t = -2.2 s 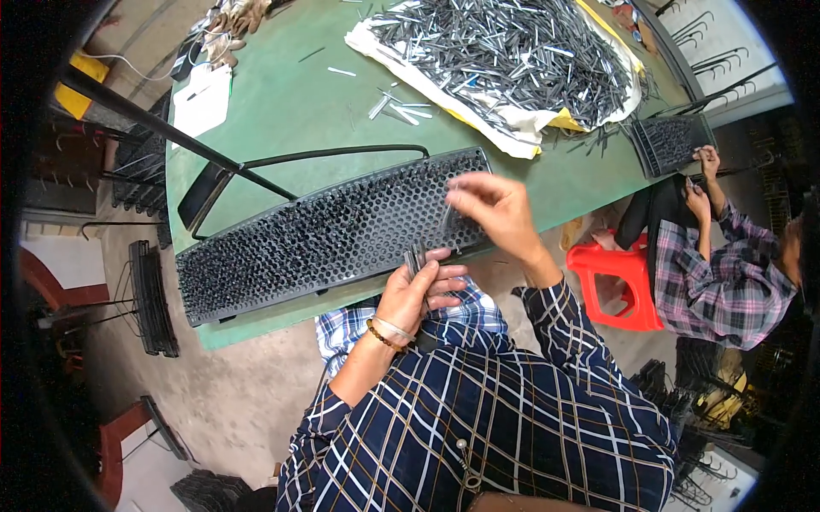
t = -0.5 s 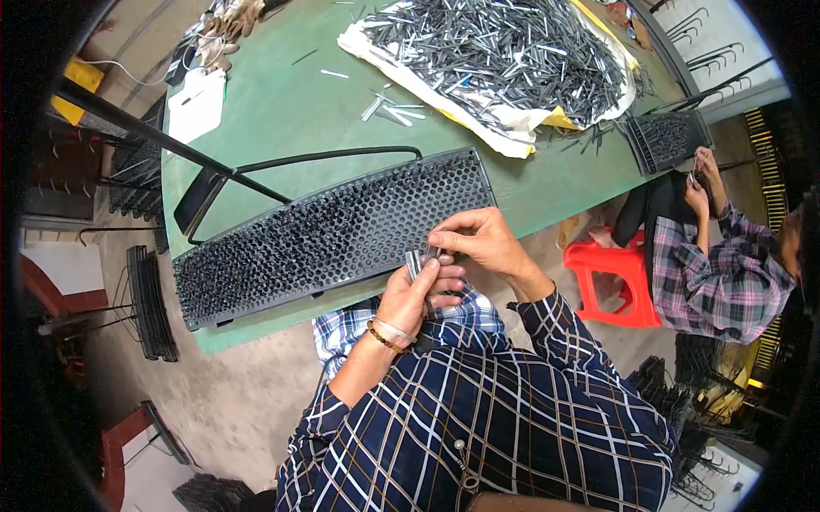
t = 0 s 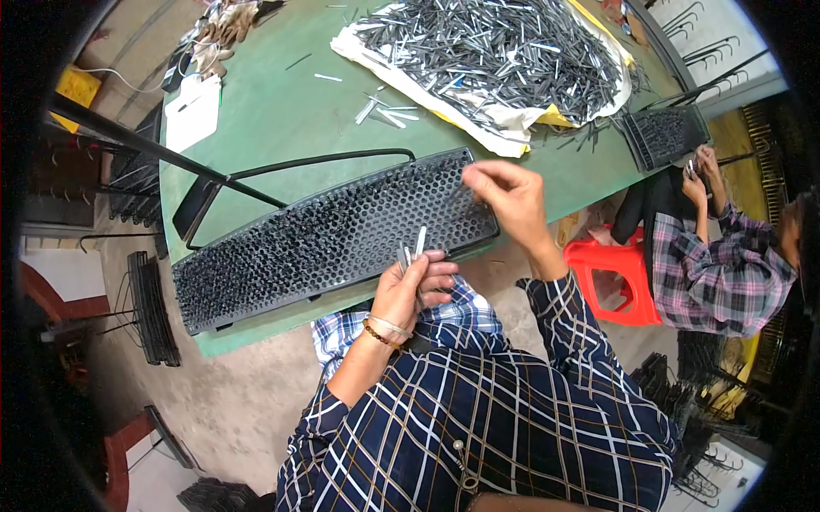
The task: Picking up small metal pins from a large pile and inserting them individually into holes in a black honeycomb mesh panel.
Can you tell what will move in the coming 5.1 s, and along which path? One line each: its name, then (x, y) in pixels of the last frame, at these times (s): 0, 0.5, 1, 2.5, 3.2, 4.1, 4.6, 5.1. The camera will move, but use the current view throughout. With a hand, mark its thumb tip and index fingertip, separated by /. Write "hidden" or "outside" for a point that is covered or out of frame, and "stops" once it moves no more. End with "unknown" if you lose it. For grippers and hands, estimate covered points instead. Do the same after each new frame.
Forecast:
small bunch of metal pins: (409, 261) (417, 267) (420, 269) (410, 262) (413, 261) (432, 277) stops
flat metal pin: (459, 187) (445, 170) (444, 164) hidden hidden hidden hidden hidden
flat metal pin: (420, 243) (430, 252) (433, 253) (428, 246) (432, 245) (470, 156) (465, 163) (465, 165)
left hand: (422, 256)/(442, 255) (431, 264)/(449, 267) (435, 266)/(452, 268) (420, 255)/(442, 254) (426, 257)/(445, 256) (440, 274)/(454, 267) stops
right hand: (470, 177)/(466, 174) (455, 170)/(455, 162) (453, 172)/(453, 158) (435, 241)/(431, 236) (443, 235)/(438, 228) (477, 162)/(475, 155) (472, 169)/(474, 160) (473, 172)/(475, 162)

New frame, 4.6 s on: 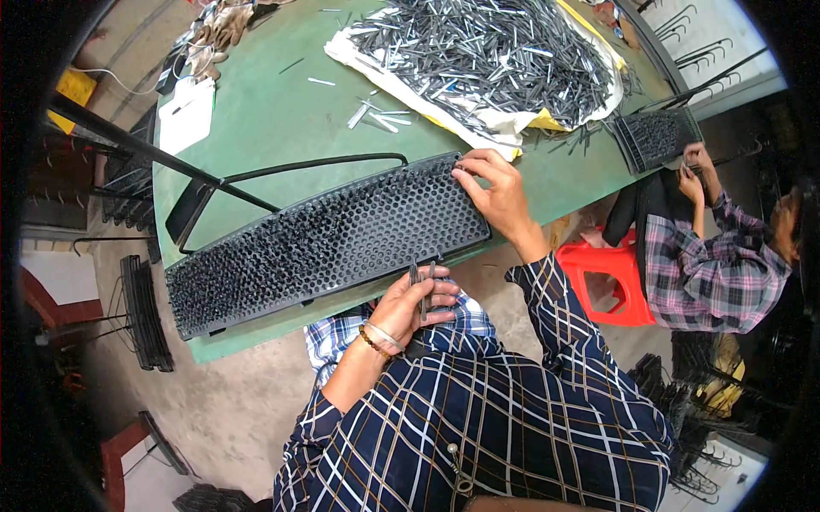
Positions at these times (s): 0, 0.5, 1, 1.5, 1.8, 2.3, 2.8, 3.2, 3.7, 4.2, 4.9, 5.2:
small bunch of metal pins: (423, 283) (423, 283) (422, 282) (421, 283) (422, 283) (420, 281) (414, 277) (396, 275) (388, 280) (387, 286) (381, 281) (378, 290)
flat metal pin: hidden hidden hidden hidden hidden hidden hidden (395, 262) (356, 187) (344, 207) hidden hidden
left hand: (431, 280)/(445, 273) (433, 281)/(446, 273) (434, 281)/(445, 275) (434, 281)/(446, 277) (436, 282)/(447, 277) (436, 284)/(446, 275) (423, 274)/(440, 271) (407, 268)/(427, 268) (397, 280)/(417, 275) (396, 283)/(414, 277) (390, 273)/(402, 277) (382, 269)/(398, 263)
right hand: (462, 174)/(463, 165) (463, 177)/(465, 166) (460, 178)/(463, 169) (468, 170)/(468, 159) (464, 173)/(462, 156) (458, 174)/(458, 163) (457, 177)/(460, 164) (404, 256)/(398, 248) (364, 194)/(363, 179) (353, 216)/(350, 199) (368, 258)/(368, 255) (370, 243)/(371, 244)

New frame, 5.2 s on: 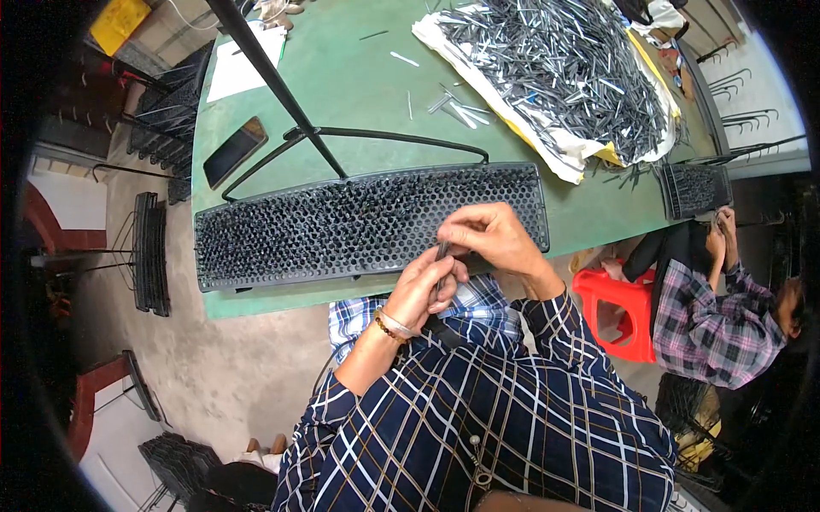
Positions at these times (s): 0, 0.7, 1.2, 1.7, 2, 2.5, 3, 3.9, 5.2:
flat metal pin: (442, 252) (448, 177) (438, 184) (429, 190) (432, 190) (438, 178) (438, 175) hidden hidden
left hand: (447, 259)/(462, 256) (451, 266)/(465, 257) (452, 268)/(464, 257) (451, 271)/(463, 260) (452, 271)/(463, 261) (447, 287)/(465, 260) (452, 282)/(466, 254) (423, 253)/(433, 232) (447, 267)/(457, 257)
right hand: (446, 231)/(443, 232) (456, 181)/(459, 174) (443, 191)/(451, 186) (435, 195)/(442, 186) (438, 195)/(445, 186) (445, 184)/(447, 179) (447, 181)/(447, 175) (449, 296)/(438, 282) (438, 206)/(436, 190)

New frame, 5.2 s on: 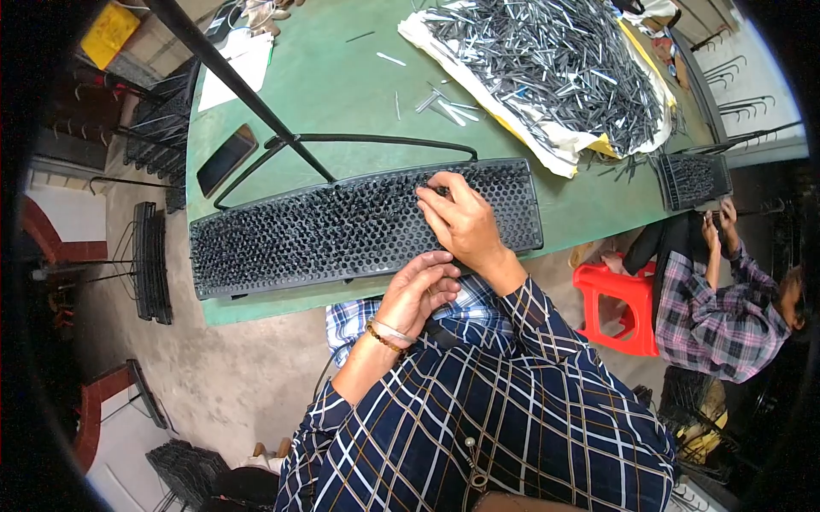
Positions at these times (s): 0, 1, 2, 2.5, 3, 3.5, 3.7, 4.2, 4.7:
left hand: (437, 268)/(448, 257) (546, 121)/(537, 92) (515, 79)/(468, 37) (494, 66)/(467, 46) (473, 72)/(460, 50) (474, 75)/(457, 59) (479, 74)/(464, 61) (496, 64)/(488, 55) (480, 61)/(463, 54)
right hand: (427, 207)/(423, 191) (555, 191)/(557, 189) (549, 199)/(552, 194) (548, 200)/(552, 194) (549, 198)/(552, 191) (550, 199)/(552, 190) (550, 205)/(552, 193) stops

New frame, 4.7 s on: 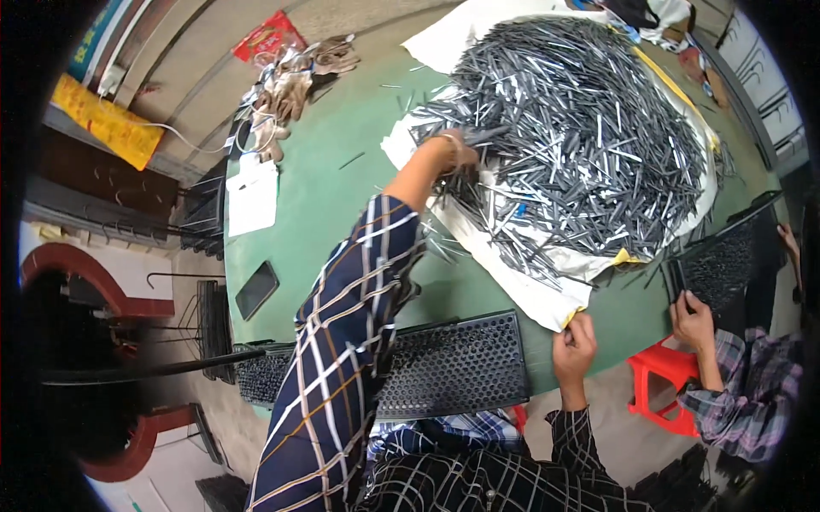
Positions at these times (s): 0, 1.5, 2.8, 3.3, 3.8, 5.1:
large handful of metal pins: (477, 138) (496, 140) (515, 177) (547, 187) (505, 221) (424, 372)
left hand: (474, 165)/(458, 155) (469, 108)/(476, 113) (551, 178)/(527, 155) (566, 200)/(550, 162) (526, 186)/(528, 182) (435, 377)/(441, 339)
right hand: (564, 328)/(565, 315) (561, 325)/(564, 318) (577, 184)/(549, 166) (567, 182)/(547, 170) (559, 180)/(530, 181) (463, 272)/(448, 248)

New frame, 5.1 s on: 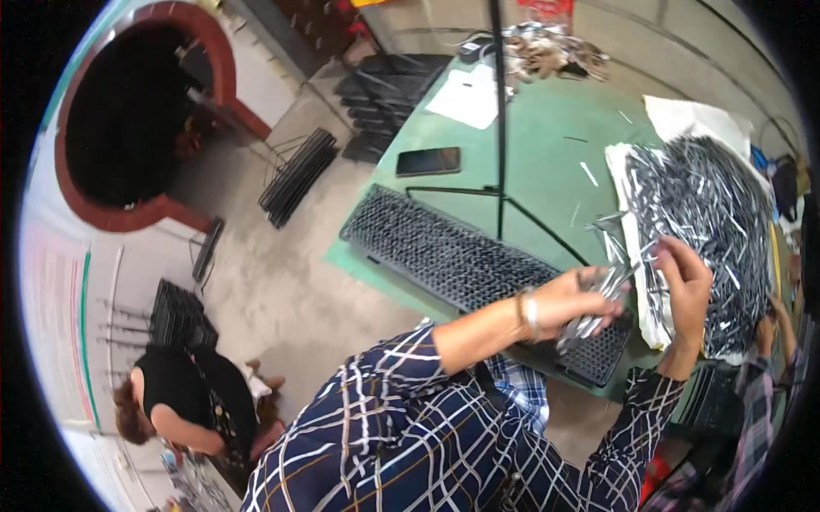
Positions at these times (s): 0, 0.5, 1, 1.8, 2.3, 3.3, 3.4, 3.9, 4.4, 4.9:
large handful of metal pins: (600, 301) (430, 312) (491, 318) (539, 317) (541, 308) (543, 310) (539, 305) (538, 308) (541, 307) (546, 309)
left hand: (615, 306)/(625, 286) (442, 307)/(448, 287) (506, 324)/(502, 307) (531, 286)/(539, 279) (526, 264)/(552, 257) (545, 270)/(559, 258) (539, 264)/(557, 255) (537, 266)/(549, 239) (542, 270)/(547, 244) (551, 269)/(552, 239)
right hand: (660, 255)/(658, 237) (442, 245)/(443, 226) (526, 310)/(505, 299) (577, 309)/(562, 301) (577, 307)/(561, 291) (565, 301)/(551, 289) (561, 300)/(550, 289) (566, 302)/(556, 290) (563, 303)/(566, 286) (563, 290)/(555, 279)

